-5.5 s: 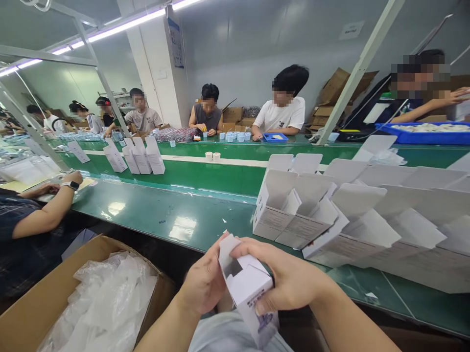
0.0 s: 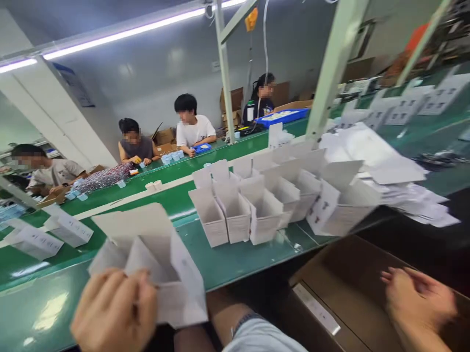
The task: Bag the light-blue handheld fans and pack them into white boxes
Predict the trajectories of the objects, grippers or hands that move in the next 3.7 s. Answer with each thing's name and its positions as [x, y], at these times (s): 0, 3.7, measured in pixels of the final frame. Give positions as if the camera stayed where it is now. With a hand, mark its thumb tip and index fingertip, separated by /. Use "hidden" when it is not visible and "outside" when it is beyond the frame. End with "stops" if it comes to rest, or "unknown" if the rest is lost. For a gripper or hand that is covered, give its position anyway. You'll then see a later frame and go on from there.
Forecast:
white fan box: [158, 269] [194, 275]
left hand: [142, 276]/[146, 286] [188, 279]/[192, 295]

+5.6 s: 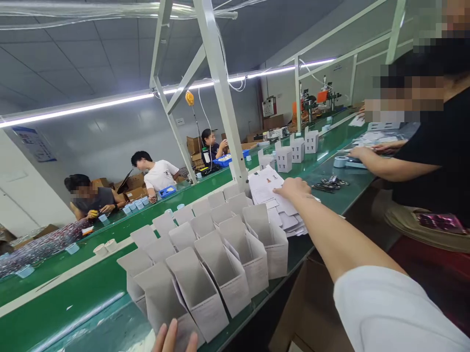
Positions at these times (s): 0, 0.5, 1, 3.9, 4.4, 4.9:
white fan box: [270, 186] [259, 244] outside outside outside outside

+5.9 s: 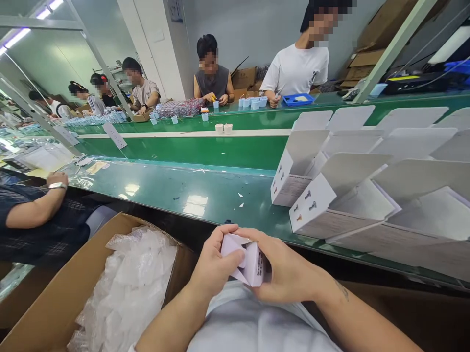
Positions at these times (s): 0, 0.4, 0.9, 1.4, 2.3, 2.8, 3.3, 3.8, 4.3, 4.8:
white fan box: [243, 260] [245, 266] [248, 255] [246, 233] [305, 190] stops
white fan box: hidden hidden hidden hidden outside hidden outside [296, 279] [285, 285] [278, 268]
left hand: [247, 250]/[237, 227] [244, 258]/[233, 235] [212, 228]/[226, 228] [235, 227]/[239, 219] unknown
right hand: [257, 278]/[232, 234] [259, 287]/[233, 239] [256, 282]/[244, 227] [265, 294]/[256, 293] unknown

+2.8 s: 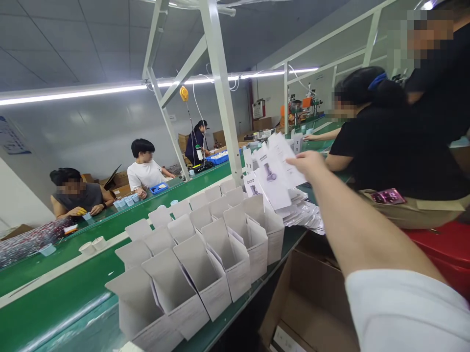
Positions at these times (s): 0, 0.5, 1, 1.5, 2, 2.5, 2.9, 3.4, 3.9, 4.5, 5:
white fan box: [278, 171] outside outside outside outside outside outside outside outside outside outside
right hand: [286, 157]/[292, 161] outside outside outside outside outside outside unknown

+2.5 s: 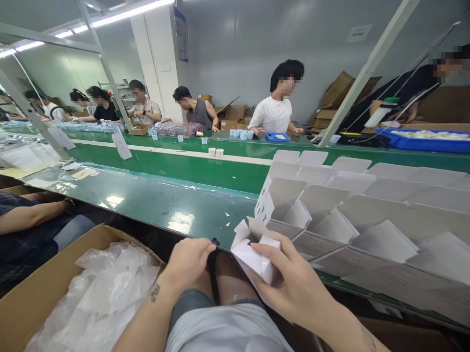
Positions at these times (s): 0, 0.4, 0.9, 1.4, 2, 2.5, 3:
white fan box: [256, 252] [253, 291] [249, 277] [259, 277] [263, 287] [264, 292] [246, 296]
left hand: [210, 245]/[209, 253] [233, 253]/[247, 237] [233, 253]/[241, 247] [259, 279]/[255, 239] [264, 286]/[254, 254] [265, 285]/[255, 253] [212, 252]/[241, 280]
right hand: [259, 269]/[253, 247] [259, 301]/[242, 247] [235, 306]/[250, 251] [256, 301]/[253, 247] [268, 320]/[250, 256] [274, 325]/[250, 255] outside/[231, 321]

